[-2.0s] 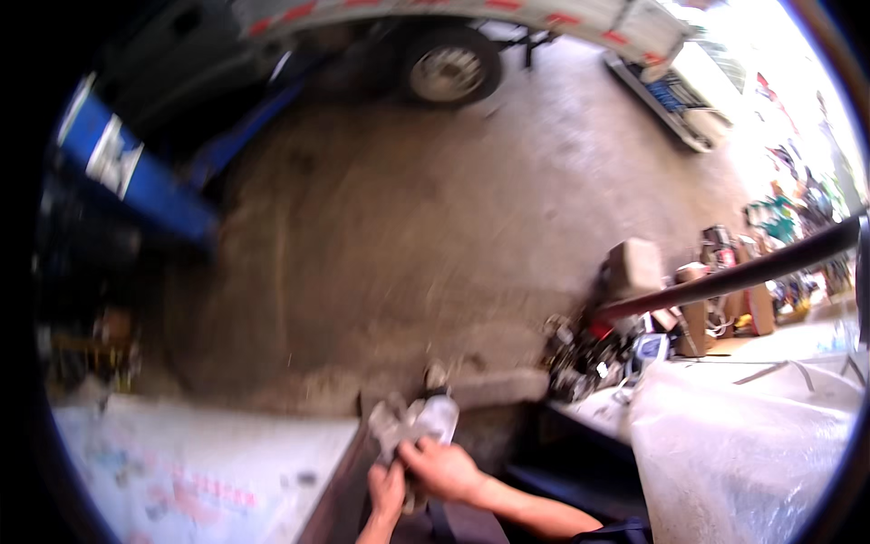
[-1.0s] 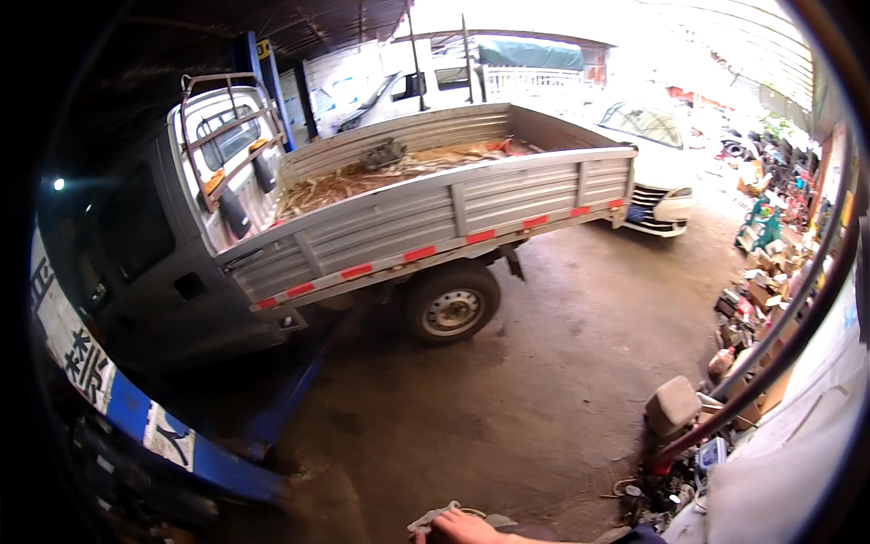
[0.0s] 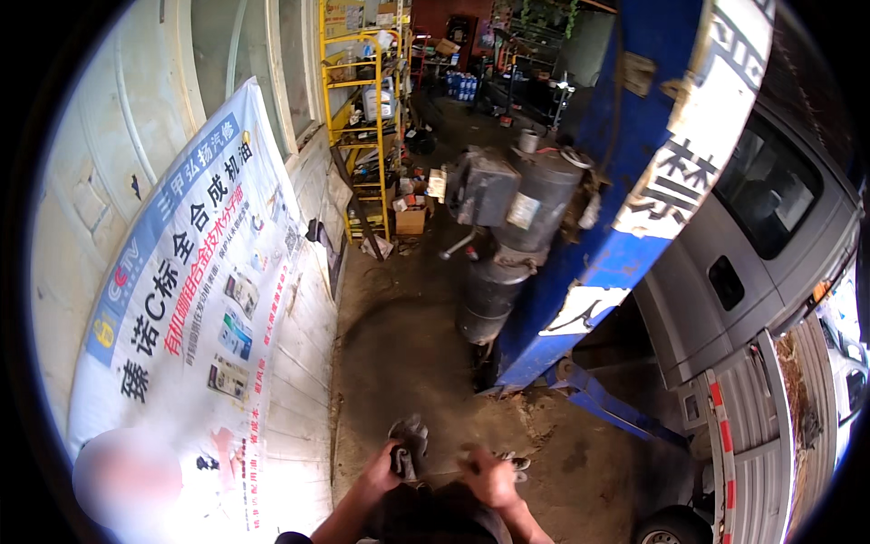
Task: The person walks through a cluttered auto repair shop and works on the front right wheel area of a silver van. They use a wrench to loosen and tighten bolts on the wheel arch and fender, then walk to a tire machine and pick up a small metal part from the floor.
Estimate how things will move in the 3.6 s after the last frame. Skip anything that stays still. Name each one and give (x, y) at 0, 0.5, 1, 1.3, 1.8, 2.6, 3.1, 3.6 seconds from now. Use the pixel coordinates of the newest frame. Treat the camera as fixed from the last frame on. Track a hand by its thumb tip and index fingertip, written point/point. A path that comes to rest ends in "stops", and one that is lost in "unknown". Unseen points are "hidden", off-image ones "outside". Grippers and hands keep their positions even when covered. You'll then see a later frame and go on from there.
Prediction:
grey work glove with yellow cuff: (508, 466) (445, 342) (405, 256) (432, 224) (428, 192) (484, 144) (499, 120) hidden
left hand: (404, 446)/(413, 441) (346, 344)/(360, 339) (397, 260)/(399, 261) (421, 224)/(424, 226) (424, 199)/(425, 201) (483, 157)/(484, 162) (511, 134)/(515, 142) (511, 111)/(511, 114)
right hand: (463, 466)/(469, 454) (369, 359)/(377, 354) (401, 257)/(404, 266) (425, 225)/(426, 235) (424, 179)/(427, 189) (487, 140)/(488, 146) (501, 118)/(502, 122) (506, 102)/(506, 105)

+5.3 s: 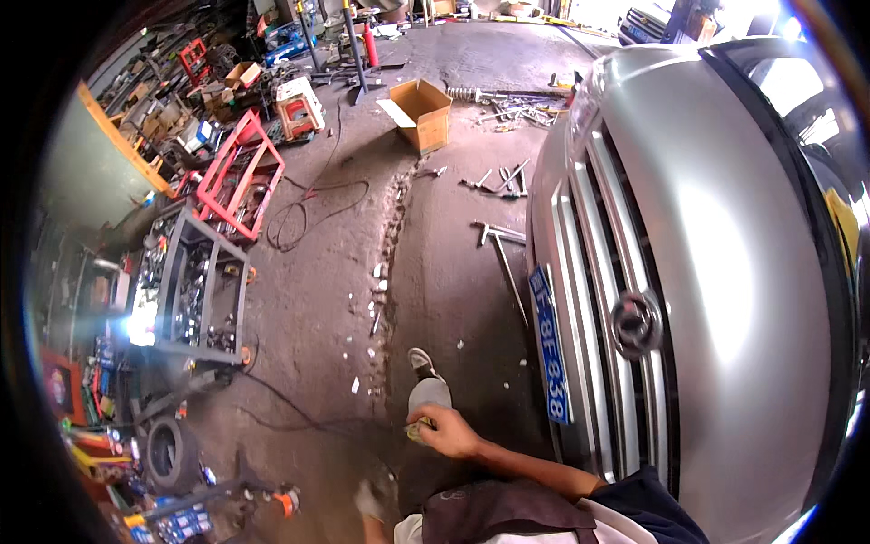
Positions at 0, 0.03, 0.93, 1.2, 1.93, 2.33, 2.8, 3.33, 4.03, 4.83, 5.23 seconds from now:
grey work glove with yellow cuff: (419, 430) (419, 406) (477, 115) (510, 119) (560, 147) (562, 153) (533, 102) (515, 81) (515, 97) hidden hidden
left hand: (368, 480)/(375, 483) (354, 459)/(362, 462) (350, 194)/(351, 206) (369, 175)/(367, 186) (506, 47)/(505, 51) (498, 59)/(495, 59) (591, 100)/(587, 101) (586, 104)/(589, 115) (637, 28)/(643, 35) (612, 90)/(613, 85) (599, 62)/(601, 55)
right hand: (420, 427)/(413, 417) (418, 406)/(413, 397) (488, 110)/(488, 115) (515, 116)/(516, 121) (581, 147)/(583, 153) (574, 158)/(574, 161) (530, 100)/(528, 102) (514, 80)/(510, 81) (511, 96)/(510, 97) (511, 103)/(509, 101) (515, 111)/(513, 112)

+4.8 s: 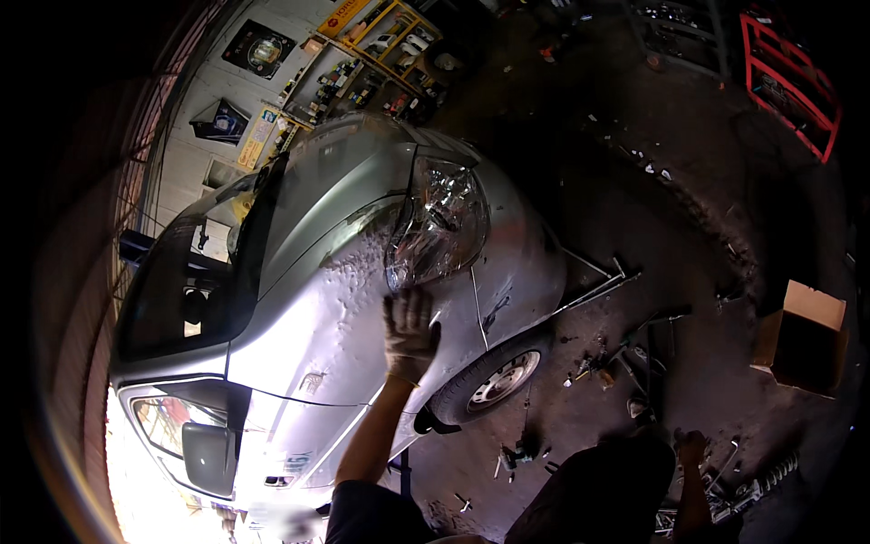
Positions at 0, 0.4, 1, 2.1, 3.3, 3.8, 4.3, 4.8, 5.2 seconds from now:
silver front bumper: (517, 283) (517, 283) (517, 283) (517, 283) (517, 283) (499, 276) (510, 278) (508, 280) (516, 282)
left hand: (437, 321)/(423, 287) (415, 233)/(400, 204) (441, 313)/(431, 279) (511, 529)/(520, 531) (507, 337)/(498, 331) (551, 318)/(535, 308) (542, 311)/(530, 304) (541, 312)/(532, 304) (529, 318)/(523, 309)
right hand: (679, 431)/(686, 440) (666, 415)/(668, 415) (689, 426)/(690, 426) (582, 407)/(587, 399) (527, 333)/(530, 323) (526, 308)/(531, 306) stops

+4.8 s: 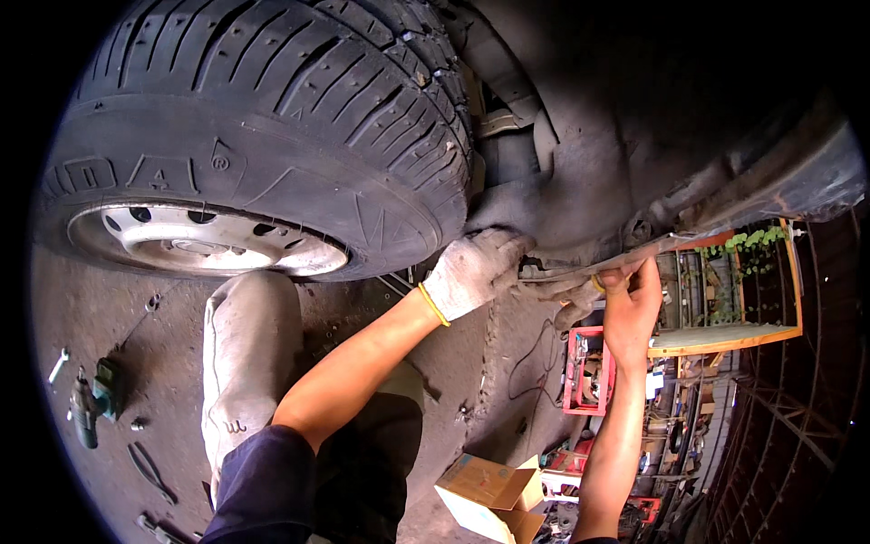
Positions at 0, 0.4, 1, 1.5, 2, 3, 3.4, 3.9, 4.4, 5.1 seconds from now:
dark plastic wheel arch liner: (574, 204) (586, 205) (595, 195) (585, 213) (563, 209) (541, 182) (558, 183) (557, 181) (554, 185) (563, 201)
silver front bumper: (693, 234) (693, 250) (670, 263) (669, 256) (652, 250) (661, 212) (659, 214) (658, 207) (661, 200) (665, 213)
left hand: (511, 264)/(531, 240) (525, 254)/(533, 229) (576, 284)/(575, 240) (489, 233)/(472, 218) (472, 189)/(466, 183) (432, 200)/(435, 207) (442, 211)/(446, 212) (451, 204)/(460, 209) (463, 239)/(447, 232) (492, 256)/(497, 225)
right hand: (605, 267)/(615, 269) (607, 269)/(620, 276) (618, 268)/(620, 270) (611, 267)/(620, 275) (598, 267)/(617, 278) (606, 251)/(614, 265) (609, 252)/(614, 264) stops

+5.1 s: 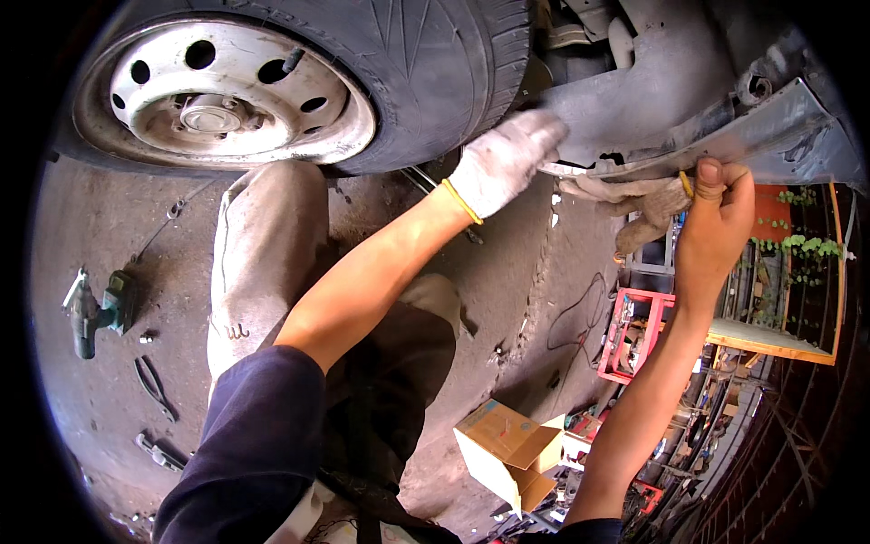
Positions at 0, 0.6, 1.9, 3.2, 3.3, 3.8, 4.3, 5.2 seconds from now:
grey work glove with yellow cuff: (643, 204) (600, 210) (475, 240) (499, 188) (486, 186) (482, 175) stops
silver front bumper: (754, 136) (748, 129) (668, 109) (639, 55) (637, 48) (623, 38) (628, 40) (696, 82)
left hand: (553, 155)/(561, 119) (567, 175)/(567, 153) (551, 157)/(556, 148) (554, 124)/(559, 113) (548, 126)/(556, 113) (533, 135)/(540, 112) (665, 123)/(656, 72) (771, 153)/outside
right hand: (704, 152)/(703, 176) (631, 162)/(643, 186) (516, 204)/(516, 232) (538, 162)/(526, 164) (528, 156)/(521, 161) (528, 151)/(514, 154) (532, 152)/(516, 155) (534, 151)/(525, 149)

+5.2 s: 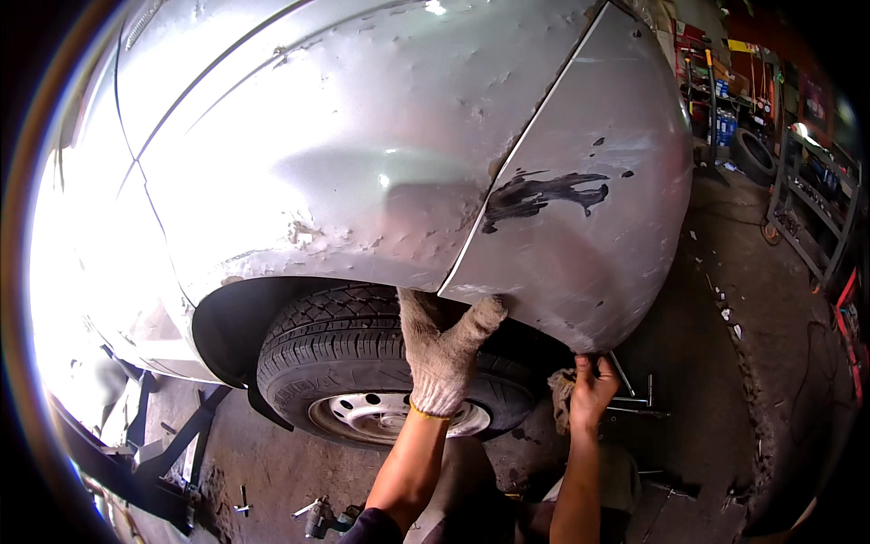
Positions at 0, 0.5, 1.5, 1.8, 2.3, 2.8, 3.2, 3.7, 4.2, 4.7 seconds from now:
grey work glove with yellow cuff: (561, 394) (564, 397) (588, 423) (584, 412) (578, 395) (596, 398) (604, 402) (606, 406) (605, 409) (604, 424)
dark plastic wheel arch liner: hidden hidden hidden hidden (502, 282) (529, 250) (599, 247) (608, 248) (602, 254) (607, 260)
silver front bumper: (571, 224) (563, 225) (619, 211) (616, 209) (629, 215) (636, 234) (669, 261) (670, 257) (662, 230) (657, 219)
left hand: (507, 302)/(441, 245) (564, 319)/(529, 290) (562, 311)/(504, 265) (518, 259)/(474, 227) (561, 299)/(523, 246) (583, 316)/(557, 267) (583, 376)/(581, 340) (594, 356)/(590, 333) (590, 355)/(581, 332) (601, 358)/(595, 351)
right hand: (580, 355)/(582, 355) (579, 360)/(579, 364) (606, 353)/(604, 365) (604, 356)/(603, 370) (613, 360)/(611, 349) (606, 370)/(604, 367) (616, 345)/(617, 362) (616, 348)/(616, 362) (615, 348)/(616, 364) (609, 362)/(617, 377)

